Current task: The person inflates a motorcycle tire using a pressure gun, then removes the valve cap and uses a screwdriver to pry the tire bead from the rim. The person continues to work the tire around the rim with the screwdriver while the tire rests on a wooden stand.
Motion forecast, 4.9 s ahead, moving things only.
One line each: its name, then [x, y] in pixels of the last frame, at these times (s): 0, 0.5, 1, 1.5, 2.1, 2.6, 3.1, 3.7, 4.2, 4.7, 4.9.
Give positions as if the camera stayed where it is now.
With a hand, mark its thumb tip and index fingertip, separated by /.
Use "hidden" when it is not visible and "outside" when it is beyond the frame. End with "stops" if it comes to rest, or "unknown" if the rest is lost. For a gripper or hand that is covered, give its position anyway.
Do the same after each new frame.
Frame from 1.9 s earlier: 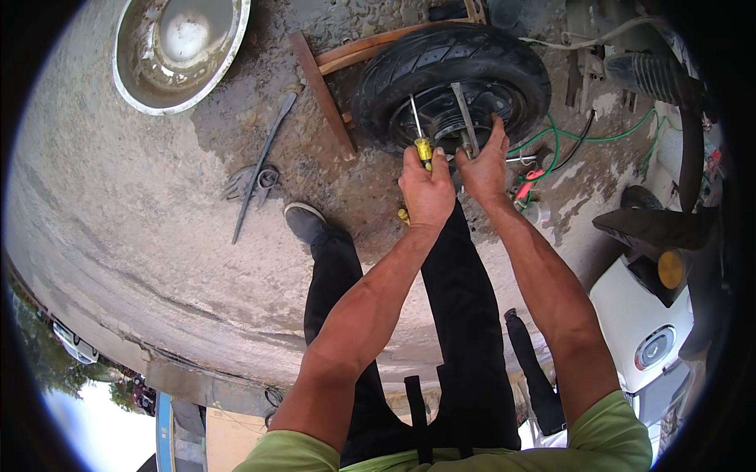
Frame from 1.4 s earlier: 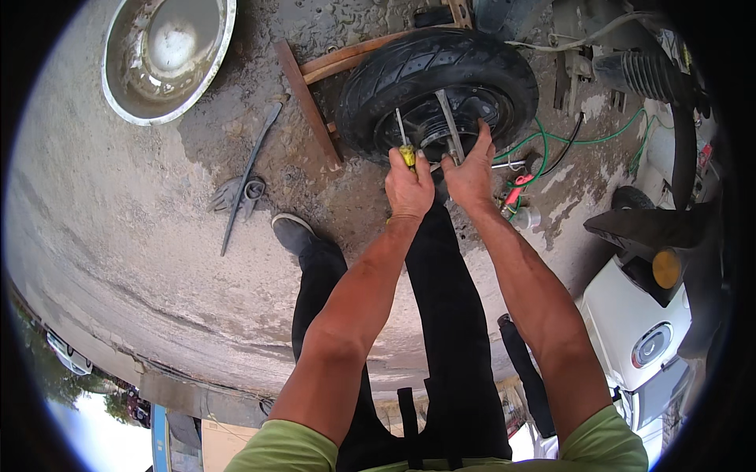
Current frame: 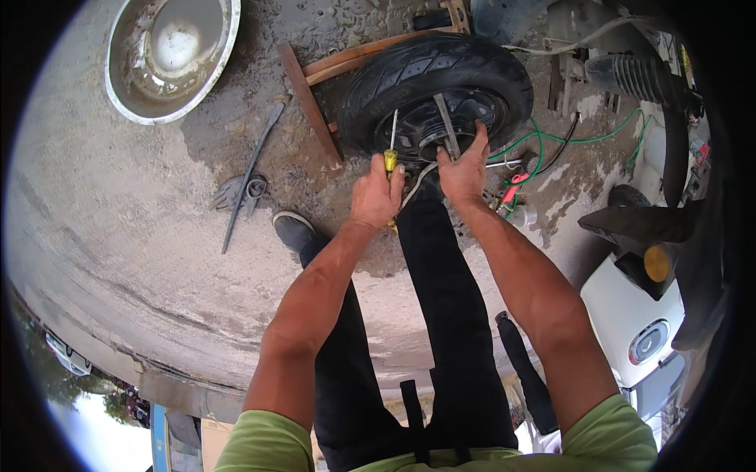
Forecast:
yellow-handled screwdriver: [391, 152] [368, 153] [283, 199] [342, 138] [385, 159] [409, 159] [397, 156] [391, 159] [415, 213] [459, 135] [459, 130]
flat metal tire lever: [448, 126] [441, 126] [443, 124] [445, 123] [441, 128] [442, 125] [443, 124] [446, 124] [446, 123] [439, 119] [433, 116]
left hand: [399, 168]/[382, 165] [369, 169]/[352, 170] [280, 215]/[264, 222] [336, 146]/[329, 153] [400, 161]/[395, 176] [415, 156]/[411, 164] [411, 154]/[397, 154] [398, 161]/[392, 162] [410, 216]/[409, 240] [462, 150]/[454, 142] [467, 139]/[456, 128]

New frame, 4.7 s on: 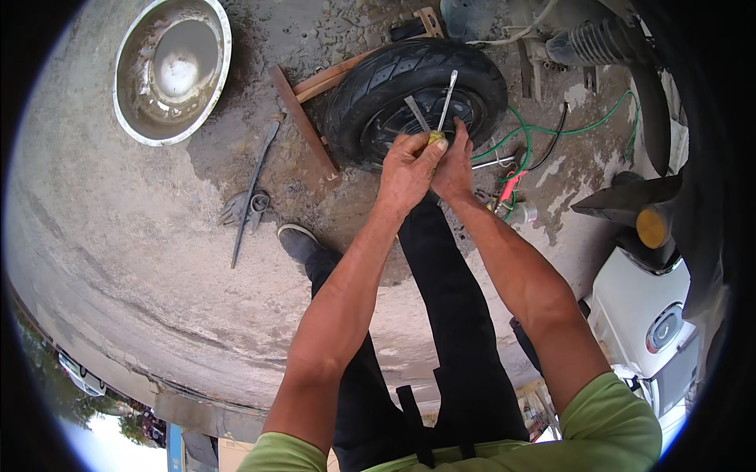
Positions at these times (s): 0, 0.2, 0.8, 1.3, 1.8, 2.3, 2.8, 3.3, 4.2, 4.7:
yellow-handled screwdriver: [438, 133] [439, 129] [478, 117] [512, 101] [506, 75] [501, 93] [490, 96] [491, 107] [479, 119] [475, 123]
left hand: [441, 147]/[435, 141] [446, 136]/[437, 128] [445, 134]/[437, 130] [443, 139]/[406, 124] [445, 140]/[412, 124] [444, 140]/[413, 124] [445, 141]/[413, 125] [445, 141]/[412, 125] [442, 139]/[408, 123] [443, 140]/[406, 125]
right hand: [422, 156]/[457, 118] [432, 166]/[457, 120] [472, 139]/[482, 130] [529, 118]/[535, 98] [521, 84]/[525, 66] [511, 105]/[519, 86] [500, 108]/[507, 90] [482, 120]/[493, 126] [465, 127]/[480, 118] [463, 133]/[476, 126]

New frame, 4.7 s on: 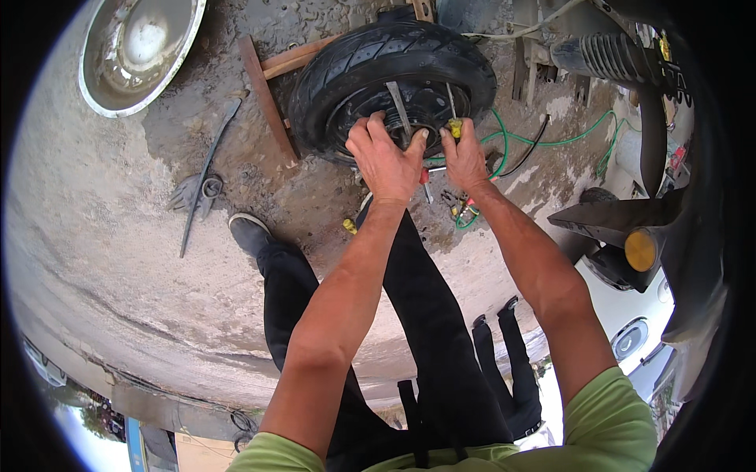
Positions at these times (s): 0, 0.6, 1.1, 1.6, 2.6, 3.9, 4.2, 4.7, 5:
yellow-handled screwdriver: [455, 122] [457, 117] [451, 136] [466, 199] [512, 100] [447, 147] [459, 146] [492, 155] [496, 151]
flat metal tire lever: [403, 114] [412, 140] stops
left hand: [419, 135]/[380, 114] [417, 79]/[437, 21] [418, 78]/[435, 24] [421, 75]/[438, 23] [419, 77]/[437, 23] [426, 83]/[443, 29] [425, 82]/[442, 28] stops
right hand: [441, 131]/[455, 125] [447, 125]/[461, 119] [442, 150]/[455, 153] [467, 220]/[475, 205] [517, 105]/[522, 108] [428, 143]/[435, 146] [447, 149]/[452, 152] [492, 162]/[490, 154] [501, 156]/[496, 149]

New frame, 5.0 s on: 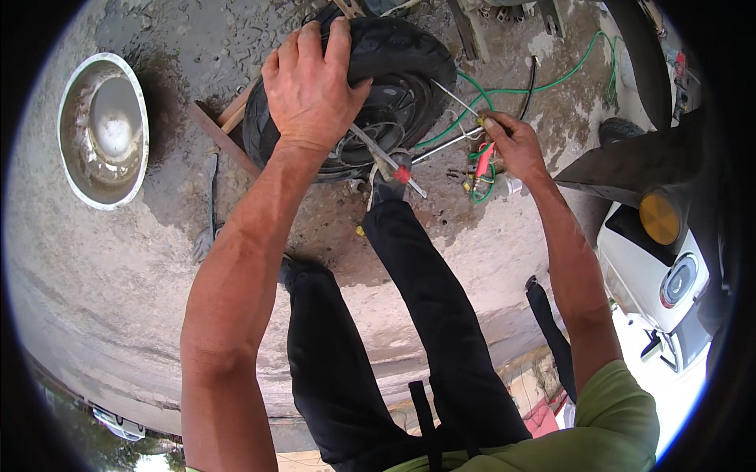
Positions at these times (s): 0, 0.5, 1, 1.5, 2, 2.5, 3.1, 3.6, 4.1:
yellow-handled screwdriver: [480, 118] [479, 112] [476, 89] [466, 103] [466, 103] [455, 119] [450, 124] stops
right hand: [486, 122]/[480, 116] [483, 115]/[480, 113] [475, 88]/[485, 93] [465, 108]/[476, 112] [459, 106]/[472, 123] [449, 125]/[458, 139] [442, 129]/[452, 136] stops

